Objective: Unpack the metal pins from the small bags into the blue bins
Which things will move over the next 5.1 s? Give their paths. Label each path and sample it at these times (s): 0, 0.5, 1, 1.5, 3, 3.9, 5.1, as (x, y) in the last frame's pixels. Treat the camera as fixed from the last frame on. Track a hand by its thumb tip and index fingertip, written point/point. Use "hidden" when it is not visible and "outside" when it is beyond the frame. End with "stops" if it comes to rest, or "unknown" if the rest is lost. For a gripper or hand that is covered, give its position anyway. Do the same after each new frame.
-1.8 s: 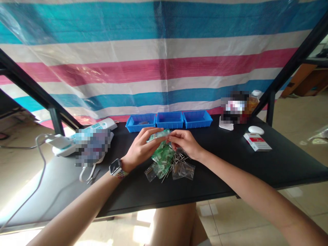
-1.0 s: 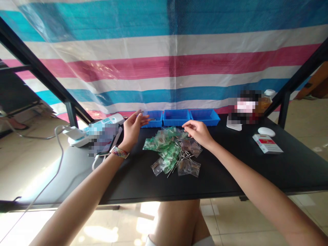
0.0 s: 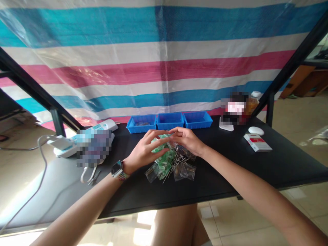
small clear plastic bag: (167, 138) (164, 136) (165, 134) (159, 129) (164, 135) (166, 136) (146, 125)
left hand: (166, 149)/(172, 139) (160, 137)/(164, 136) (160, 139)/(164, 130) (155, 133)/(156, 132) (162, 141)/(164, 140) (161, 141)/(165, 137) (145, 128)/(147, 123)
right hand: (169, 139)/(169, 134) (169, 142)/(166, 126) (169, 137)/(168, 138) (176, 127)/(172, 136) (169, 136)/(165, 137) (169, 137)/(166, 141) (172, 137)/(171, 141)

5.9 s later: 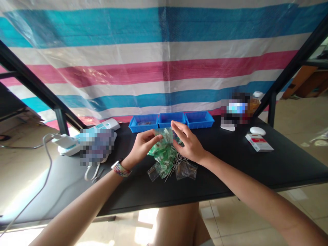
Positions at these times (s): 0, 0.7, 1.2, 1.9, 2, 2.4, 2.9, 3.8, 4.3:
small green bag of pins: (167, 135) (170, 133) (168, 134) (194, 120) stops
small clear plastic bag: hidden hidden hidden (169, 135) (169, 135) (165, 137) (164, 139) (164, 133) (145, 121)
left hand: (163, 136)/(160, 143) (162, 140)/(170, 133) (166, 139)/(166, 129) (164, 146)/(167, 140) (164, 143)/(166, 138) (164, 138)/(163, 134) (169, 142)/(167, 137) (160, 134)/(160, 132) (147, 118)/(143, 114)
right hand: (176, 139)/(168, 126) (171, 137)/(168, 139) (169, 138)/(172, 135) (198, 118)/(198, 117) (190, 123)/(189, 122) (169, 142)/(159, 134) (166, 147)/(161, 144) (175, 131)/(172, 134) (168, 146)/(161, 142)

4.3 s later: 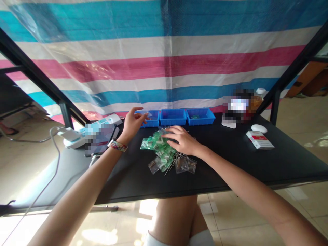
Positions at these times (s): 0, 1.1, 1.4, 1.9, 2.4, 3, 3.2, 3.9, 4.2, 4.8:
small clear plastic bag: hidden (167, 129) (165, 130) (168, 130) (145, 115) hidden hidden hidden hidden hidden
small clear plastic bag: hidden hidden hidden hidden hidden (173, 132) (169, 129) (167, 133) (165, 132) (155, 123)
left hand: (149, 114)/(144, 109) (163, 133)/(164, 128) (165, 133)/(163, 125) (163, 136)/(166, 132) (143, 115)/(143, 114) (151, 127)/(154, 126) (156, 131)/(160, 126) (164, 135)/(163, 127) (163, 135)/(164, 132) (153, 124)/(153, 120)
right hand: (168, 141)/(162, 137) (169, 133)/(168, 126) (170, 135)/(163, 132) (168, 133)/(169, 137) (178, 129)/(176, 129) (175, 135)/(170, 136) (174, 132)/(170, 130) (171, 137)/(164, 124) (170, 136)/(166, 137) (176, 129)/(172, 128)

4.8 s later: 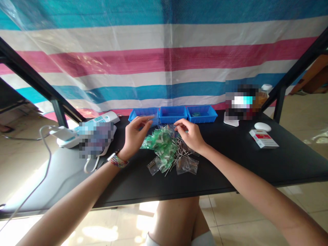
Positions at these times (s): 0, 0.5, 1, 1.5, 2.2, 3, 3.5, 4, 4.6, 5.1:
small clear plastic bag: hidden hidden hidden (165, 129) (165, 129) (164, 133) (168, 131) (142, 111) hidden hidden
left hand: (152, 122)/(153, 118) (138, 115)/(138, 109) (145, 119)/(148, 115) (161, 134)/(165, 128) (158, 133)/(161, 122) (164, 132)/(164, 125) (161, 135)/(168, 129) (141, 115)/(141, 113) (160, 135)/(163, 121) (159, 127)/(158, 120)
right hand: (176, 127)/(173, 127) (170, 138)/(167, 131) (172, 136)/(168, 133) (172, 135)/(165, 129) (169, 131)/(170, 133) (170, 138)/(164, 138) (169, 132)/(170, 132) (166, 148)/(158, 147) (172, 133)/(167, 122) (170, 140)/(159, 129)

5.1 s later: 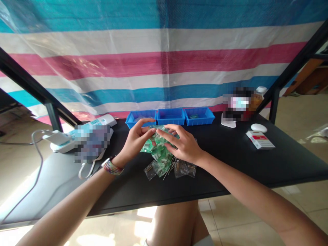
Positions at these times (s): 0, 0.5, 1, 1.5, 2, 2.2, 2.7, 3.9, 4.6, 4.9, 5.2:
small green bag of pins: (160, 134) (164, 133) (162, 134) (193, 108) (194, 116) (194, 116) (194, 116) (194, 116) (194, 116) (194, 116) hidden
small green bag of pins: hidden hidden hidden hidden hidden (162, 134) (162, 132) (166, 129) (162, 132) (161, 135) (193, 107)
left hand: (157, 130)/(156, 123) (156, 137)/(160, 126) (161, 136)/(158, 142) (160, 139)/(161, 136) (158, 138)/(160, 133) (157, 137)/(159, 133) (157, 130)/(157, 126) (157, 137)/(160, 125) (159, 133)/(157, 140) (155, 132)/(157, 143) (157, 138)/(160, 135)
right hand: (168, 143)/(157, 133) (167, 133)/(167, 134) (165, 139)/(167, 140) (194, 108)/(194, 114) (175, 134)/(173, 134) (168, 142)/(164, 140) (167, 136)/(163, 135) (168, 132)/(167, 135) (173, 135)/(162, 126) (170, 141)/(159, 137) (200, 109)/(194, 106)

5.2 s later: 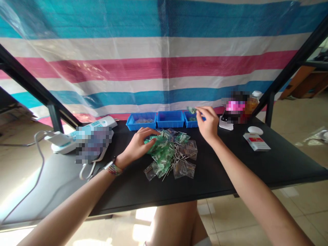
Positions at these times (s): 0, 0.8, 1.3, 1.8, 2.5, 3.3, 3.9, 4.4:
small green bag of pins: hidden (151, 142) (164, 133) (165, 134) (161, 135) (161, 133) (193, 119) hidden
left hand: (157, 140)/(160, 137) (157, 147)/(161, 145) (158, 133)/(158, 133) (158, 142)/(168, 136) (157, 133)/(161, 129) (160, 136)/(159, 124) (155, 142)/(159, 137) (157, 140)/(159, 137)
right hand: (199, 112)/(193, 109) (183, 125)/(179, 125) (169, 140)/(157, 138) (164, 137)/(165, 123) (166, 143)/(159, 141) (170, 143)/(156, 138) (197, 115)/(194, 111) (186, 121)/(182, 119)

